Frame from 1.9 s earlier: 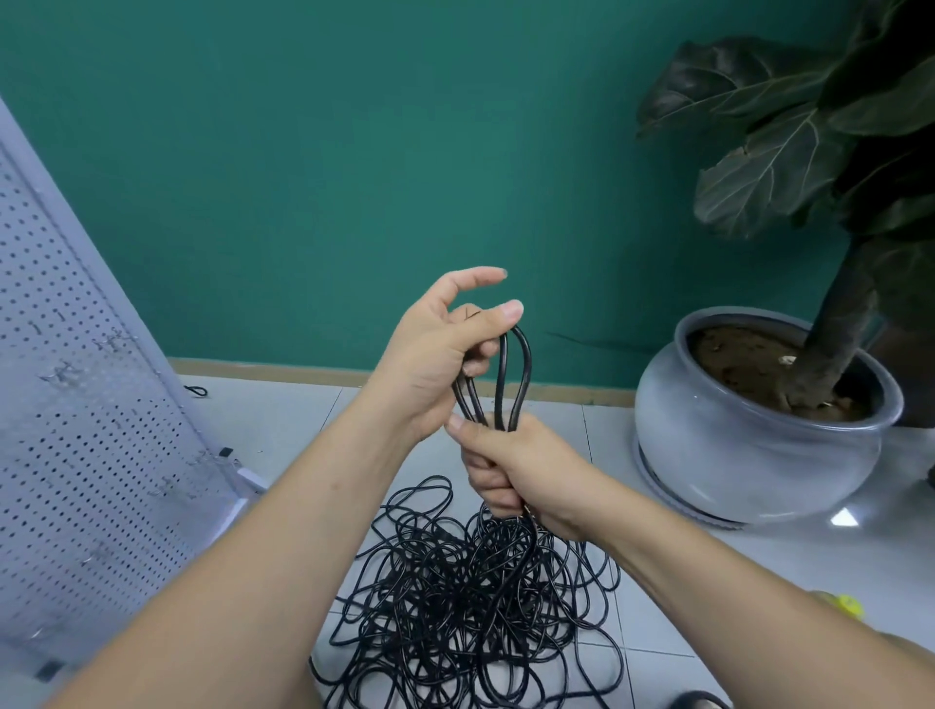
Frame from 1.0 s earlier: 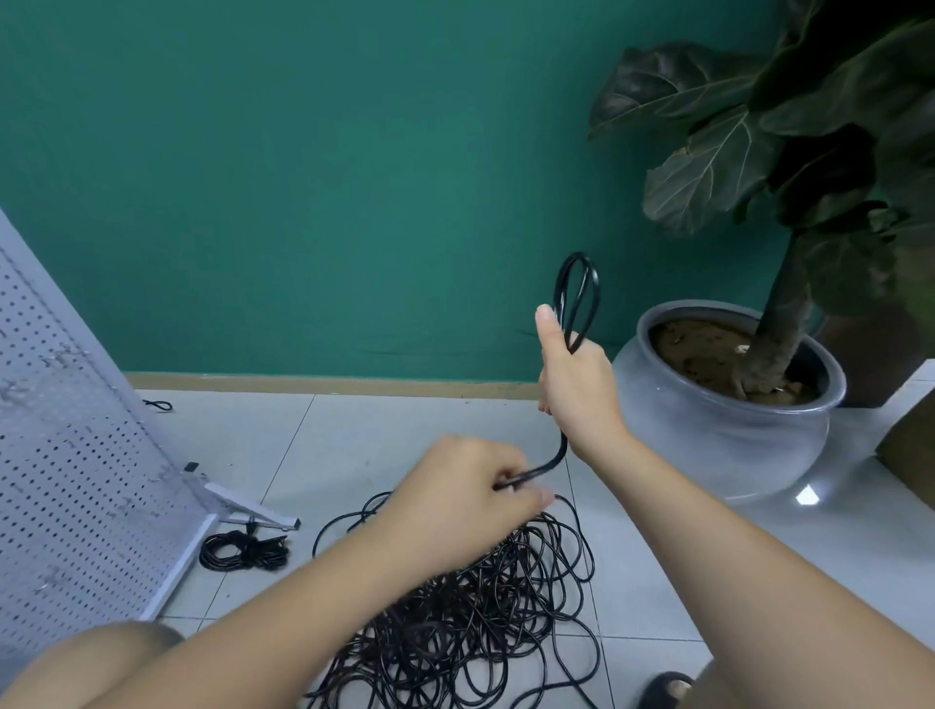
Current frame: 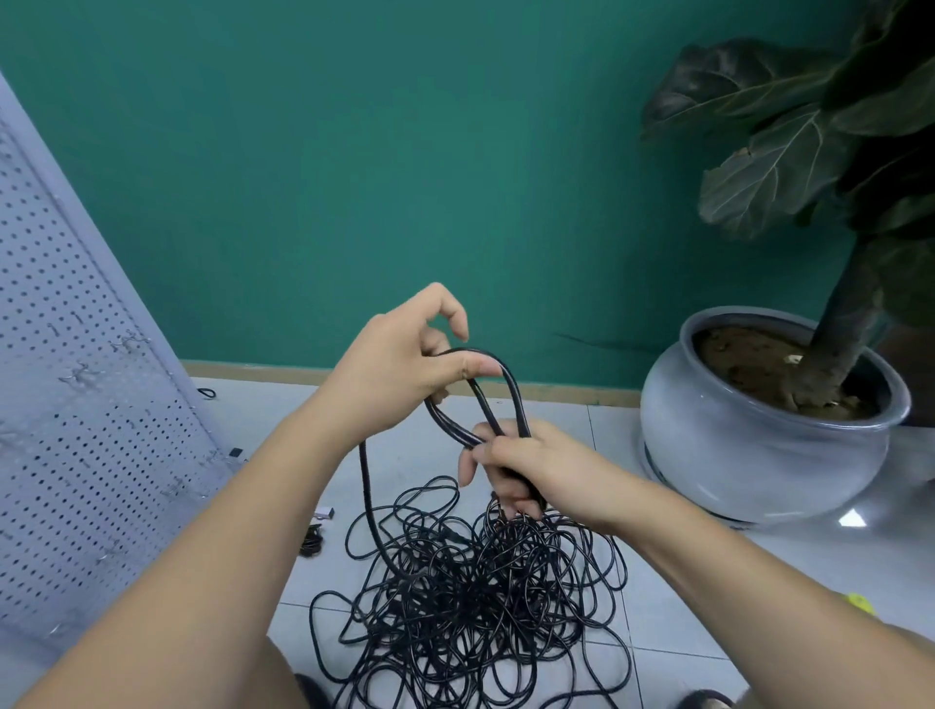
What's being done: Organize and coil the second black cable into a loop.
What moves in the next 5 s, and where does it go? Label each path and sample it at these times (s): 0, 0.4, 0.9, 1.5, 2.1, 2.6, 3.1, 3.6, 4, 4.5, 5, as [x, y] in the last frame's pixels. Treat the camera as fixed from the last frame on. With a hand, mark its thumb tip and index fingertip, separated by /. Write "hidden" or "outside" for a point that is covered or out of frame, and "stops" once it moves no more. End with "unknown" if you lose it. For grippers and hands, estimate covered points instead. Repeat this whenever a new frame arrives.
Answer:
black power cable: [497, 424] [488, 418] [490, 419] [641, 335] [585, 348] [505, 422] [493, 423] [496, 416] [568, 350] [630, 332] [519, 416]
left hand: [496, 363]/[454, 334] [509, 326]/[482, 312] [506, 276]/[495, 309] [590, 460]/[604, 480] [575, 439]/[533, 449] [501, 354]/[462, 350] [506, 332]/[485, 312] [512, 315]/[488, 302] [507, 333]/[536, 370] [593, 496]/[581, 516] [518, 366]/[486, 370]
right hand: [476, 452]/[469, 481] [432, 477]/[436, 463] [442, 446]/[449, 475] [613, 312]/[605, 356] [558, 334]/[563, 403] [509, 357]/[445, 452] [440, 463]/[451, 466] [448, 444]/[463, 467] [517, 368]/[527, 405] [588, 310]/[630, 365] [534, 362]/[497, 457]

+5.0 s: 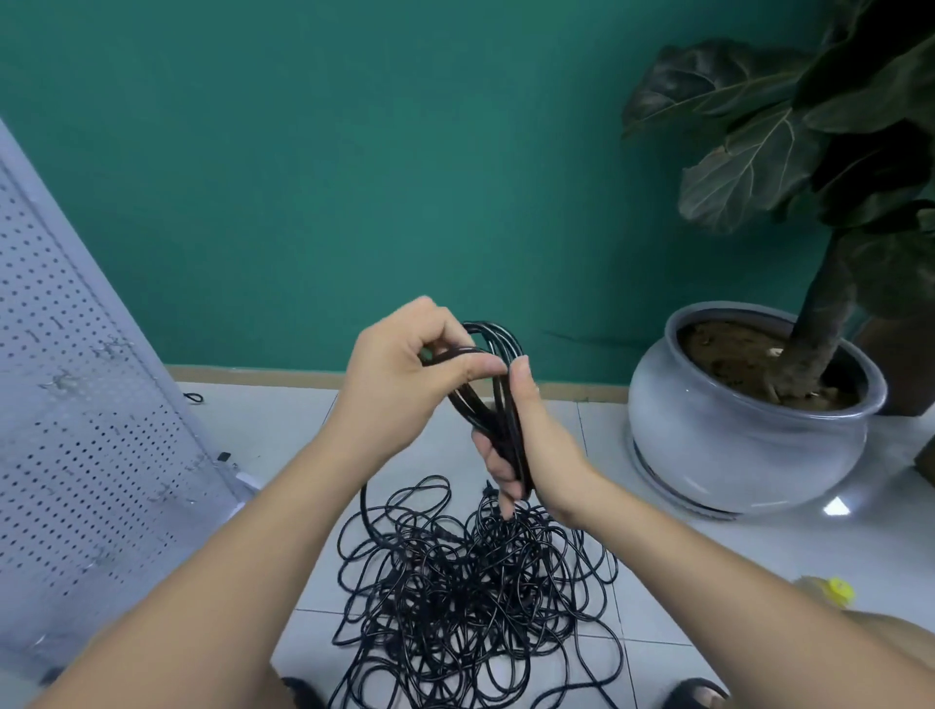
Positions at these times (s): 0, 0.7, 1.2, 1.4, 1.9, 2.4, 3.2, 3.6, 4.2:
black power cable: [503, 412] [487, 422] [481, 417] [483, 413] [607, 331] [608, 338] [495, 409] [482, 425] [502, 411]
left hand: [500, 362]/[469, 367] [489, 332]/[481, 308] [492, 300]/[480, 305] [468, 273]/[471, 311] [546, 401]/[574, 435] [593, 519]/[571, 524] [487, 337]/[448, 341] [493, 311]/[464, 312] [483, 273]/[486, 318]
right hand: [516, 358]/[483, 453] [451, 477]/[433, 471] [426, 461]/[451, 470] [434, 450]/[460, 465] [553, 345]/[585, 374] [561, 331]/[579, 376] [446, 418]/[478, 467] [425, 476]/[429, 463] [455, 444]/[471, 452]

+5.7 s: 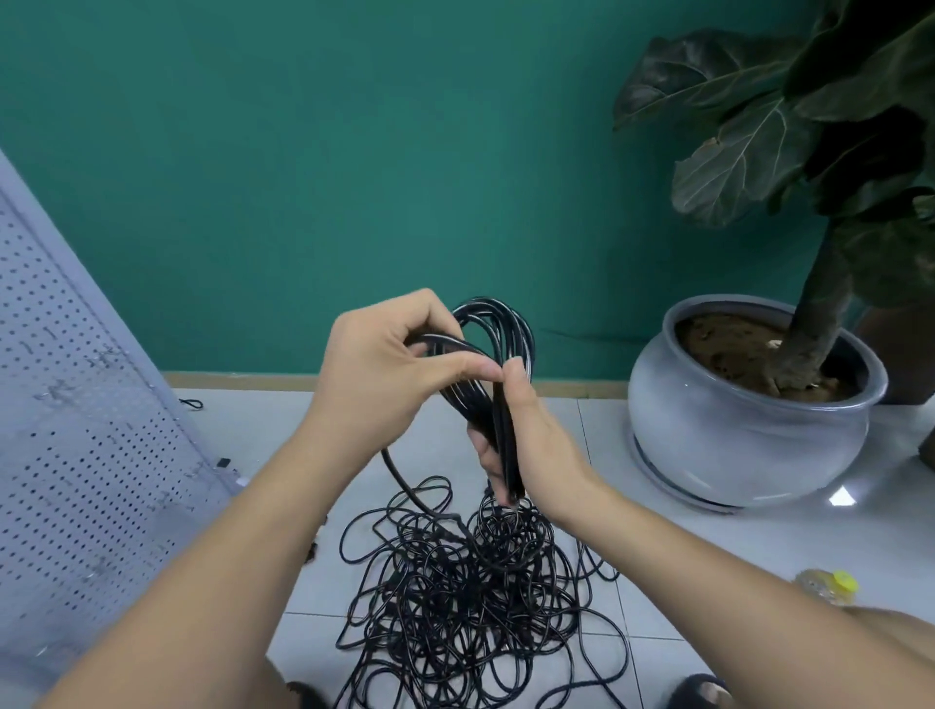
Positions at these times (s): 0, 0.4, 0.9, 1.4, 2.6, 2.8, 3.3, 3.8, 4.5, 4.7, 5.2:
black power cable: [500, 402] [488, 415] [486, 428] [499, 422] [588, 333] [599, 331] [585, 332] [495, 424] [465, 446] [473, 444] [477, 430]
left hand: [499, 365]/[449, 359] [490, 364]/[436, 345] [503, 351]/[484, 318] [494, 322]/[502, 313] [531, 440]/[560, 450] [564, 472]/[585, 481] [574, 458]/[541, 482] [473, 348]/[441, 350] [482, 307]/[445, 338] [497, 304]/[467, 344] [482, 286]/[480, 335]
right hand: [514, 356]/[478, 449] [436, 433]/[479, 471] [437, 482]/[436, 454] [441, 477]/[431, 433] [534, 348]/[547, 375] [552, 340]/[559, 369] [553, 340]/[585, 378] [514, 358]/[447, 452] [405, 497]/[454, 480] [421, 494]/[426, 472] [432, 480]/[462, 492]

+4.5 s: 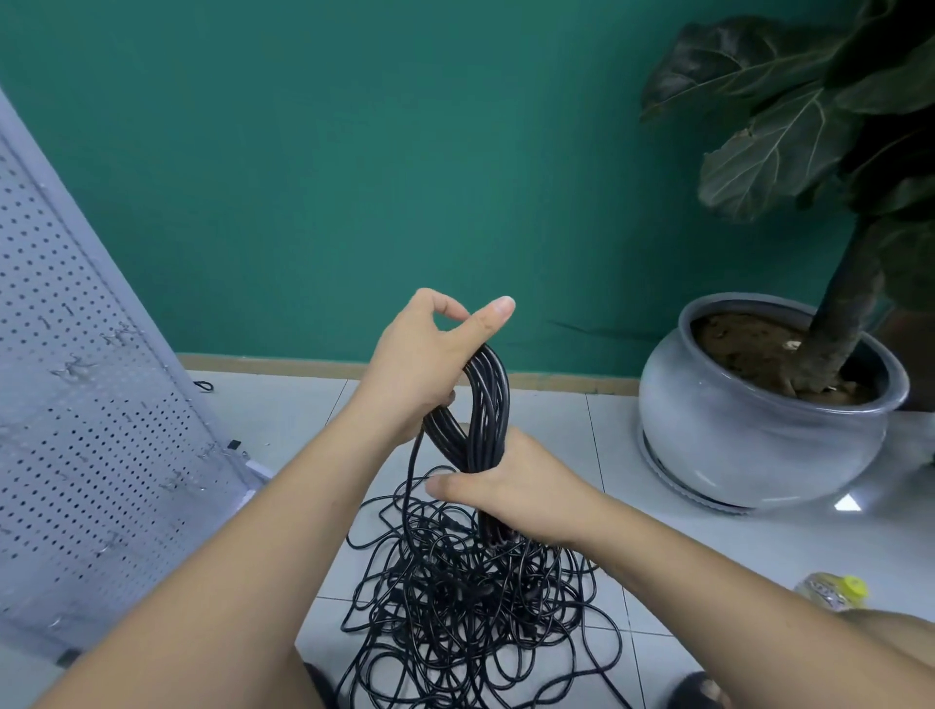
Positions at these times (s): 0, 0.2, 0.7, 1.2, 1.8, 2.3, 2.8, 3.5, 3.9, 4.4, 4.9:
black power cable: [485, 436] [493, 434] [497, 420] [612, 337] [628, 328] [522, 410] [505, 416] [501, 426] [537, 401] [545, 399] [552, 370]
left hand: [508, 295]/[467, 326] [524, 292]/[489, 333] [507, 274]/[502, 324] [565, 445]/[587, 441] [618, 498]/[588, 517] [514, 380]/[474, 366] [479, 300]/[448, 338] [494, 299]/[493, 314] [488, 304]/[520, 313] [532, 301]/[537, 296] [514, 304]/[560, 349]
right hand: [423, 485]/[472, 469] [439, 482]/[443, 460] [449, 468]/[479, 481] [563, 359]/[588, 389] [595, 345]/[628, 366] [492, 377]/[488, 442] [468, 403]/[458, 468] [454, 468]/[468, 477] [499, 447]/[509, 444] [497, 435]/[501, 433] [502, 393]/[511, 400]

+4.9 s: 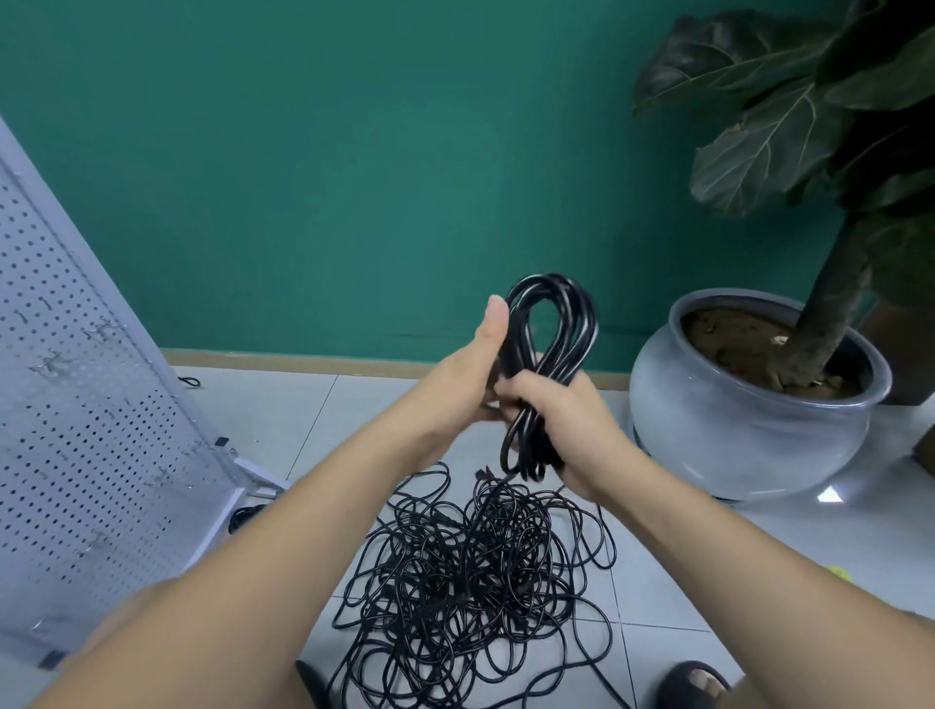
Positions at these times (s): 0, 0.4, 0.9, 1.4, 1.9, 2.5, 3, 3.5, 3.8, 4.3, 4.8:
black power cable: [545, 365] [606, 328] [615, 331] [619, 343] [643, 331] [529, 394] [504, 419] [501, 428] [507, 420] [526, 396] [627, 317]
left hand: [507, 298]/[553, 344] [538, 402]/[551, 456] [571, 388]/[591, 454] [576, 411]/[561, 481] [606, 515]/[576, 519] [521, 384]/[488, 380] [507, 355]/[479, 298] [532, 315]/[516, 336] [533, 347]/[539, 300] [521, 305]/[524, 286] [572, 461]/[590, 475]
right hand: [495, 388]/[503, 395] [557, 340]/[579, 363] [562, 344]/[573, 362] [567, 344]/[585, 372] [596, 334]/[610, 351] [492, 371]/[496, 427] [451, 417]/[460, 455] [451, 482]/[441, 446] [465, 471]/[472, 471] [492, 429]/[502, 442] [588, 342]/[596, 365]

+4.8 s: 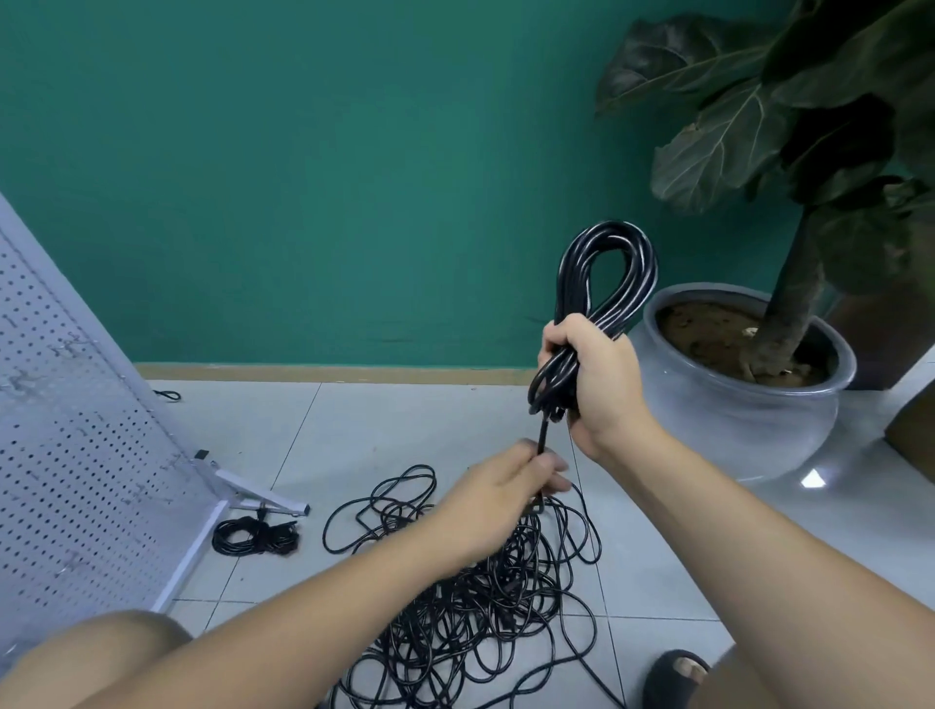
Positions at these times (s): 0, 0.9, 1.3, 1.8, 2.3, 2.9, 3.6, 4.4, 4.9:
black power cable: [587, 314] [475, 404] [471, 413] [475, 403] [464, 416] [491, 395] [571, 324] [458, 409] [468, 416]
left hand: [541, 457]/[559, 471] [475, 376]/[421, 363] [463, 361]/[455, 303] [460, 318]/[459, 322] [475, 319]/[458, 326] [473, 306]/[490, 324] [556, 496]/[525, 521] [448, 323]/[412, 337] [439, 303]/[434, 336]
right hand: [548, 340]/[559, 362] [431, 423]/[463, 433] [429, 438]/[454, 451] [437, 391]/[428, 392] [410, 463]/[422, 442] [455, 439]/[464, 435] [543, 354]/[576, 365] [424, 402]/[418, 428] [489, 355]/[433, 417]

